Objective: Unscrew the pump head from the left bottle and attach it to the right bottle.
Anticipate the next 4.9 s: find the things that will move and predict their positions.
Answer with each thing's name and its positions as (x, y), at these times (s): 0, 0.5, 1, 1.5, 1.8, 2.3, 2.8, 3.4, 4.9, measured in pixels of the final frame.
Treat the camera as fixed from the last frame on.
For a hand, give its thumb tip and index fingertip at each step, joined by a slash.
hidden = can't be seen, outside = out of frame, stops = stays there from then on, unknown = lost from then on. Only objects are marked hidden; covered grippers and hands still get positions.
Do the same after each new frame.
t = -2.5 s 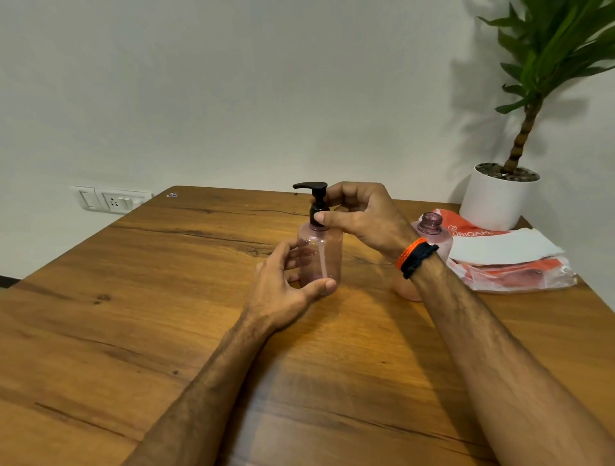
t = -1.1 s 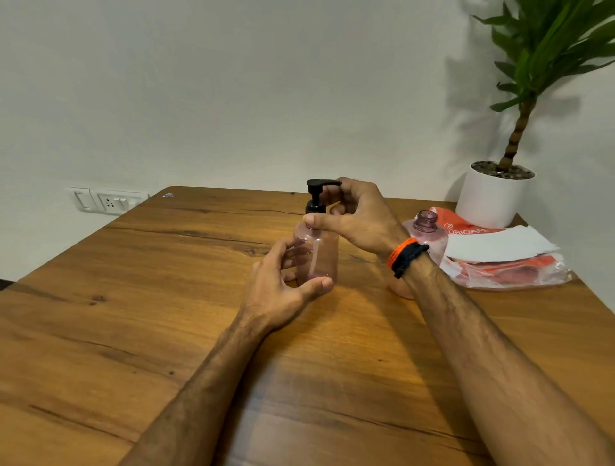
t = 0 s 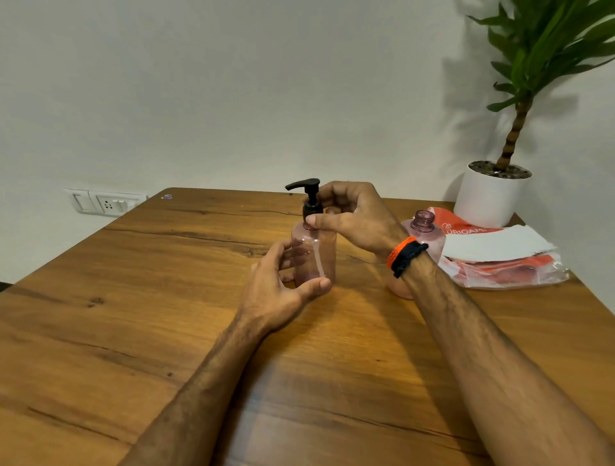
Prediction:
black pump head with tube: (312, 202) (320, 178) (317, 182) (407, 94) (476, 87) (506, 90) (431, 184) (431, 199) (426, 206)
translucent pink bottle: (313, 255) (314, 253) (314, 254) (315, 254) (332, 253) stops
left hand: (331, 282)/(303, 239) (333, 282)/(305, 239) (331, 283)/(305, 239) (337, 285)/(302, 232) (390, 240)/(335, 186) (444, 278)/(403, 233) (447, 277)/(403, 233) (445, 276)/(408, 233) (445, 278)/(407, 238)
right hand: (304, 220)/(307, 199) (305, 193)/(315, 179) (303, 195)/(314, 180) (386, 104)/(395, 97) (456, 93)/(465, 85) (483, 96)/(496, 86) (414, 201)/(422, 185) (407, 217)/(430, 202) (426, 227)/(414, 204)

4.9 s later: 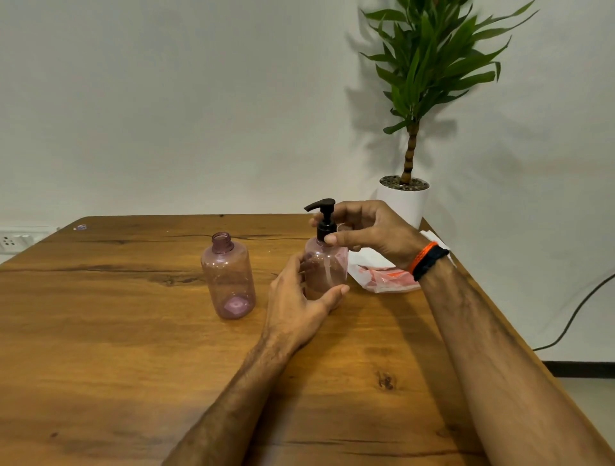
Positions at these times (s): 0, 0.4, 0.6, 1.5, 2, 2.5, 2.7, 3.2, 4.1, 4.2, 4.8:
left hand: (350, 288)/(317, 252) (350, 286)/(317, 251) (350, 287)/(318, 252) (350, 288)/(319, 252) (349, 288)/(320, 252) (349, 286)/(313, 247) (349, 287)/(313, 248) (349, 286)/(316, 253) (352, 288)/(317, 254) (352, 288)/(317, 255) (331, 321)/(294, 268)
right hand: (327, 241)/(319, 221) (321, 241)/(318, 225) (323, 244)/(323, 225) (324, 242)/(318, 224) (326, 242)/(318, 221) (320, 242)/(324, 224) (326, 240)/(316, 218) (316, 239)/(318, 219) (314, 234)/(319, 218) (312, 234)/(320, 217) (345, 302)/(344, 259)

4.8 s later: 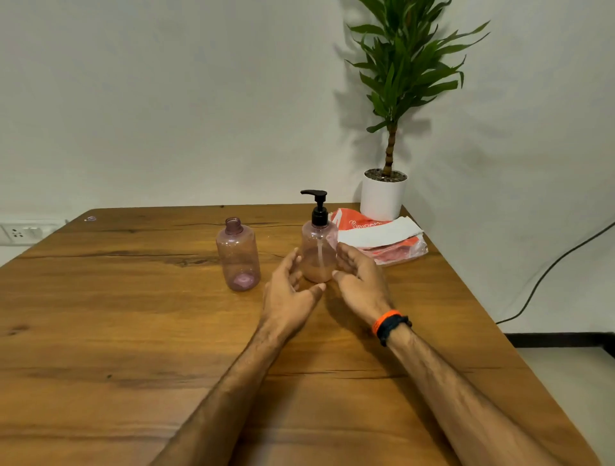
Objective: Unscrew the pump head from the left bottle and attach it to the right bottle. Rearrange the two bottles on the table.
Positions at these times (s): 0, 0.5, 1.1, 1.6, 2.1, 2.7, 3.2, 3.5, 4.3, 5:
black pump head with tube: (319, 210) (317, 197) (317, 197) (317, 197) (317, 197) (317, 197) (317, 197) (317, 197) (317, 197) (317, 233)
translucent pink bottle: (238, 256) (238, 256) (238, 256) (240, 254) (341, 248) (429, 256) stops
translucent pink bottle: (319, 251) (316, 236) (316, 235) (316, 235) (316, 235) (316, 235) (316, 235) (316, 235) (314, 233) (316, 280)
left hand: (324, 289)/(293, 248) (321, 266)/(303, 227) (215, 294)/(205, 275) (194, 304)/(184, 293) (303, 287)/(290, 275) (375, 294)/(359, 279) (369, 293)/(352, 279) (322, 282)/(308, 270) (254, 284)/(246, 273) (245, 291)/(235, 284)
right hand: (335, 273)/(335, 239) (329, 267)/(328, 228) (246, 274)/(272, 243) (215, 264)/(251, 238) (316, 259)/(349, 234) (403, 266)/(436, 250) (417, 248)/(468, 224) (359, 242)/(387, 216) (291, 224)/(319, 168) (287, 259)/(316, 197)

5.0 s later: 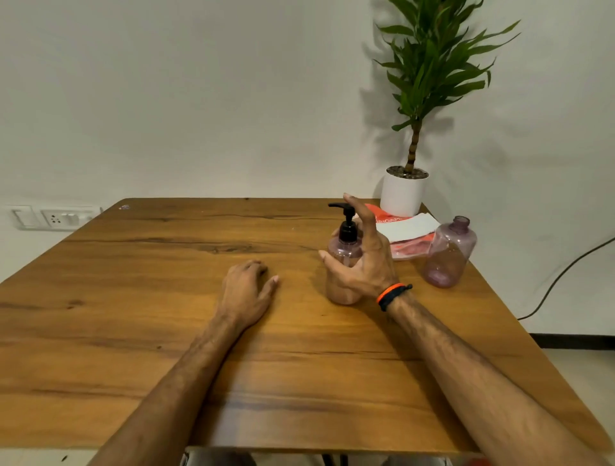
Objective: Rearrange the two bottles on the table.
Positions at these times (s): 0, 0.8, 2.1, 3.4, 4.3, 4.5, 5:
black pump head with tube: (348, 225) (335, 248) (328, 268) (350, 235) (331, 215) (317, 195) (309, 185)
translucent pink bottle: (344, 269) (363, 287) (361, 303) (345, 281) (331, 254) (317, 231) (310, 218)
left hand: (276, 277)/(265, 271) (239, 286)/(228, 282) (240, 286)/(228, 279) (239, 286)/(228, 280) (239, 288)/(227, 282) (238, 286)/(228, 280) (238, 284)/(229, 276)
right hand: (320, 249)/(350, 191) (330, 282)/(316, 228) (328, 300)/(307, 249) (318, 262)/(349, 197) (310, 270)/(340, 242) (297, 245)/(327, 223) (303, 239)/(331, 223)

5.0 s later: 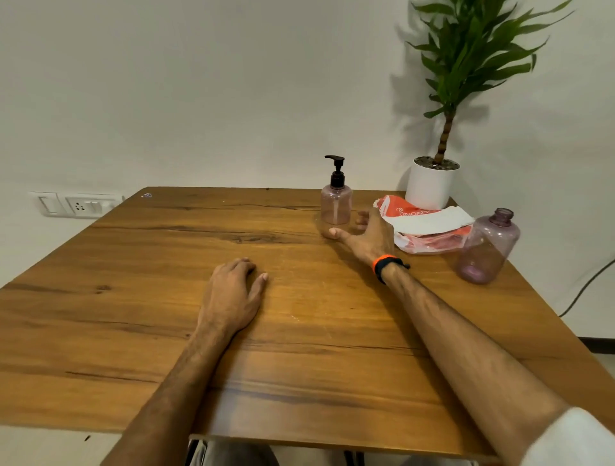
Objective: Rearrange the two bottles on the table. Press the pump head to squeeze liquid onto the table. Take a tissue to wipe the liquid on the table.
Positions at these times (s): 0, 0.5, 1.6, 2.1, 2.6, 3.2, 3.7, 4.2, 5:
white tissue: (430, 222) (430, 222) (430, 222) (428, 222) (430, 222) (415, 212) (377, 222) (330, 256) (341, 241)
left hand: (264, 274)/(253, 265) (285, 270)/(274, 259) (400, 232)/(394, 227) (393, 225)/(387, 225) (396, 213)/(387, 220) (386, 214)/(380, 215) (356, 246)/(347, 244) (308, 254)/(298, 252) (250, 271)/(247, 264)
right hand: (329, 229)/(358, 214) (389, 273)/(411, 286) (403, 272)/(427, 286) (402, 271)/(424, 286) (402, 270)/(425, 287) (402, 269)/(427, 286) (380, 239)/(378, 245) (336, 254)/(339, 251) (345, 226)/(337, 228)

